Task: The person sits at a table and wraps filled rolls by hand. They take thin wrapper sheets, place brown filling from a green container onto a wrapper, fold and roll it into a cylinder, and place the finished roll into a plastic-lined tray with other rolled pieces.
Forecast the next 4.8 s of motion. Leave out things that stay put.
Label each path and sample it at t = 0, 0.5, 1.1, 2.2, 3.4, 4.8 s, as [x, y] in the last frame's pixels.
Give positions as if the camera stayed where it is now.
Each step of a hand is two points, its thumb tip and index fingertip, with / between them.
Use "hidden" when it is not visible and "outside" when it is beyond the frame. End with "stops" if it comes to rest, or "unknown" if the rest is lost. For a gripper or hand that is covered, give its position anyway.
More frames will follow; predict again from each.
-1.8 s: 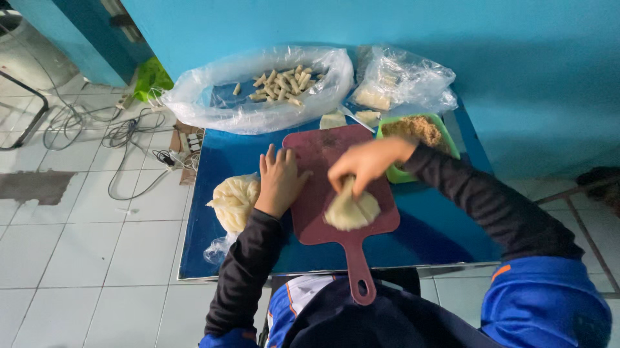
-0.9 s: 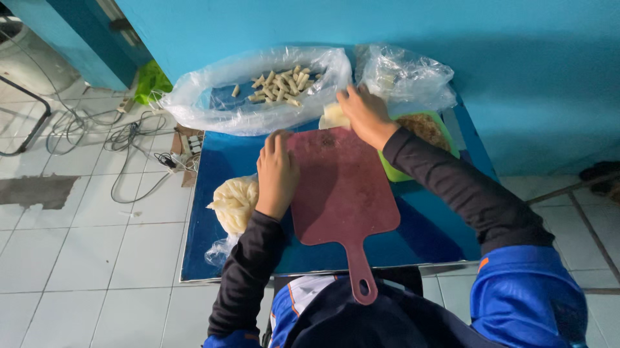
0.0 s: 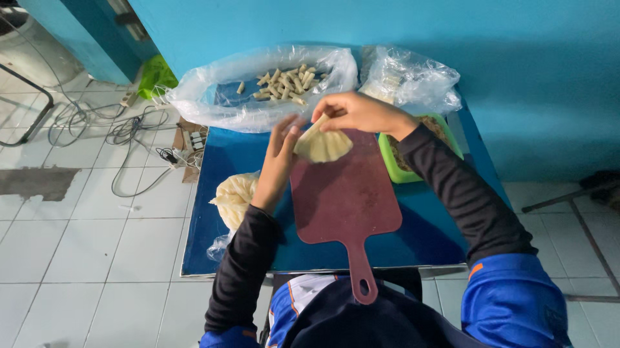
stack of pale wrapper sheets: [322, 144] [309, 137] [309, 141] [259, 121] [269, 124] [301, 132]
thin wrapper sheet: hidden hidden hidden [296, 144] [305, 148] [310, 148]
left hand: [296, 135]/[299, 120] [293, 136]/[302, 121] [291, 134]/[301, 125] [242, 132]/[241, 120] [251, 132]/[251, 120] [286, 133]/[297, 117]
right hand: [322, 126]/[316, 120] [317, 126]/[315, 116] [310, 124]/[312, 114] [300, 135]/[295, 124] [307, 134]/[306, 133] [314, 134]/[311, 129]

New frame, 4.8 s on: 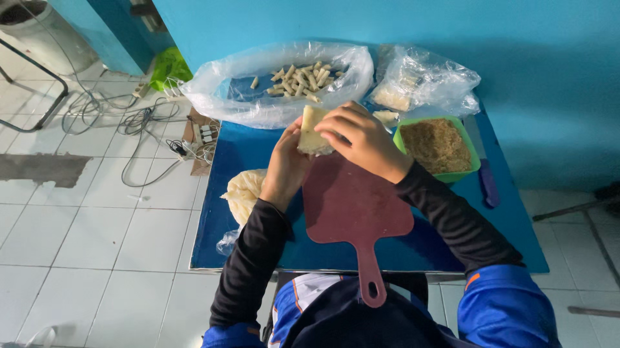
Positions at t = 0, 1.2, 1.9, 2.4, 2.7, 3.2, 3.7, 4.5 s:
stack of pale wrapper sheets: [313, 130] [302, 146] [304, 174] [307, 180] [308, 182] [309, 184] [310, 133] [312, 122]
thin wrapper sheet: hidden [355, 99] [321, 139] [317, 145] [317, 147] [317, 148] [326, 154] [326, 154]
left hand: [297, 130]/[309, 114] [284, 136]/[303, 128] [307, 144]/[315, 130] [305, 149]/[296, 139] [307, 152]/[295, 141] [308, 154]/[293, 143] [294, 132]/[303, 120] [301, 136]/[311, 112]
right hand: [326, 132]/[323, 127] [369, 87]/[365, 89] [330, 126]/[325, 130] [325, 143]/[329, 133] [324, 144]/[328, 135] [326, 144]/[327, 140] [326, 122]/[324, 113] [321, 134]/[318, 129]

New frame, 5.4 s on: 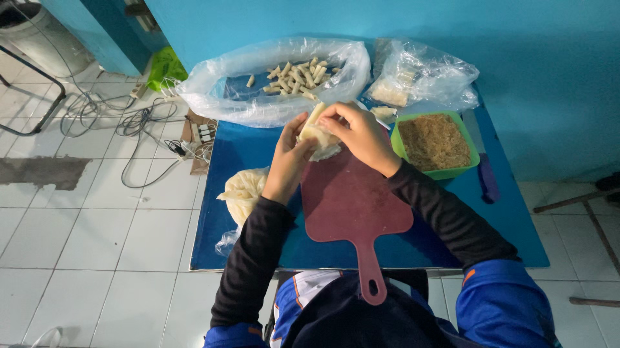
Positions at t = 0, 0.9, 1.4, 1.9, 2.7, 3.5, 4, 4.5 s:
stack of pale wrapper sheets: [317, 131] [317, 133] [313, 133] [304, 140] [306, 173] [302, 182] stops
thin wrapper sheet: hidden hidden hidden [325, 116] [324, 142] [317, 149] stops
left hand: [312, 139]/[307, 115] [311, 140]/[311, 122] [312, 139]/[310, 122] [288, 136]/[299, 129] [309, 139]/[320, 139] [299, 153]/[297, 143] [301, 152]/[306, 146] [302, 153]/[306, 148]
right hand: [322, 121]/[324, 119] [321, 134]/[320, 127] [316, 139]/[321, 128] [340, 108]/[337, 107] [327, 115]/[320, 123] [330, 144]/[326, 134] [333, 145]/[327, 142] [333, 148]/[328, 145]

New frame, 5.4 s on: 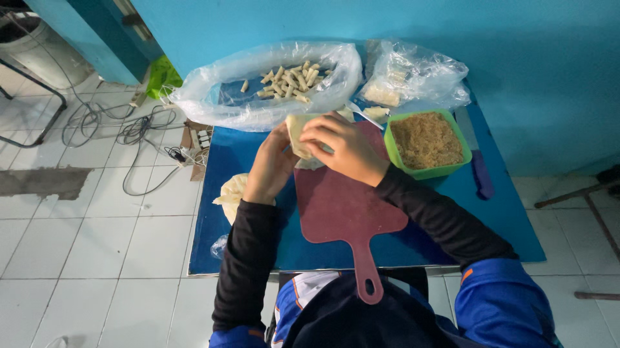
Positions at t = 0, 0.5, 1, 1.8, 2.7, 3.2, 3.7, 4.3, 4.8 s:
stack of pale wrapper sheets: [302, 133] [298, 129] [294, 127] [301, 141] [299, 169] [303, 178] [298, 176] [299, 189] [290, 192]
thin wrapper sheet: hidden hidden hidden [314, 127] [344, 106] [319, 144] [315, 146] [315, 153] [316, 153]
left hand: [283, 133]/[294, 120] [300, 146]/[294, 111] [309, 147]/[298, 107] [302, 143]/[300, 122] [290, 132]/[313, 138] [310, 142]/[320, 139] [296, 141]/[299, 141] [302, 160]/[296, 152] [300, 147]/[283, 150]
right hand: [306, 146]/[304, 139] [315, 137]/[313, 132] [313, 142]/[315, 132] [327, 121]/[326, 121] [360, 88]/[355, 87] [330, 119]/[320, 127] [327, 133]/[327, 134] [328, 157]/[330, 149] [327, 152]/[331, 142]

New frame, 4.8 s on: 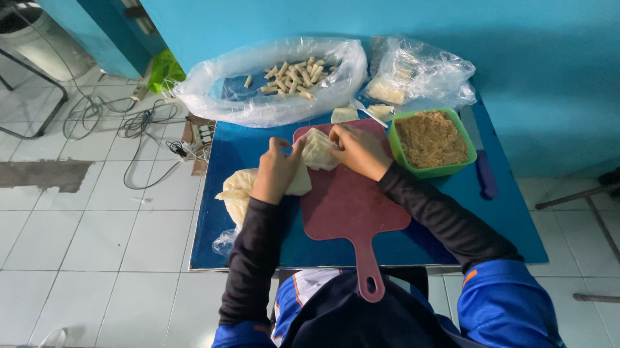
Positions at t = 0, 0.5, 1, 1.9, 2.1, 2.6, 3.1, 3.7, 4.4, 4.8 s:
stack of pale wrapper sheets: [300, 181] [300, 181] [300, 181] [316, 151] [322, 143] [315, 125] [319, 129] [321, 148] [306, 169] [300, 175]
thin wrapper sheet: [319, 150] [310, 145] [310, 149] [318, 163] [320, 167] [320, 167] [320, 167] [320, 167] hidden hidden
thin wrapper sheet: hidden hidden hidden hidden hidden hidden hidden [332, 124] [325, 146] [322, 144]
left hand: [302, 144]/[285, 146] [303, 164]/[307, 155] [306, 164]/[310, 157] [302, 134]/[307, 121] [308, 136]/[317, 136] [308, 141]/[317, 124] [323, 147]/[324, 127] [312, 142]/[319, 129] [307, 134]/[320, 131] [305, 146]/[309, 134]
right hand: [330, 150]/[334, 139] [317, 169]/[316, 157] [319, 158]/[318, 153] [321, 143]/[314, 135] [324, 139]/[323, 124] [324, 144]/[326, 137] [324, 140]/[327, 137] [349, 110]/[343, 112] [329, 132]/[327, 127] [333, 131]/[331, 134]

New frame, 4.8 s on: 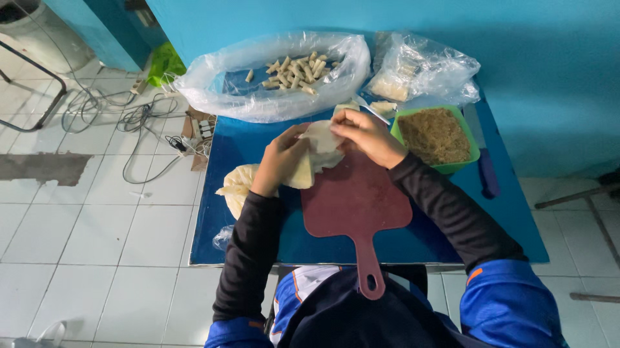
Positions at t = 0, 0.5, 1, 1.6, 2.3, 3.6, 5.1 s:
stack of pale wrapper sheets: [300, 171] [301, 187] [298, 189] [299, 184] [316, 135] [314, 129] [300, 183]
thin wrapper sheet: [323, 140] [320, 151] [319, 153] [318, 154] [321, 167] [321, 167] hidden
left hand: [306, 142]/[310, 130] [306, 162]/[306, 150] [305, 164]/[309, 155] [302, 145]/[290, 142] [300, 139]/[302, 115] [313, 145]/[300, 114] [312, 151]/[317, 138]
right hand: [335, 127]/[332, 131] [332, 156]/[337, 149] [330, 157]/[331, 152] [333, 161]/[330, 150] [325, 151]/[322, 138] [320, 150]/[322, 139] [336, 133]/[329, 135]

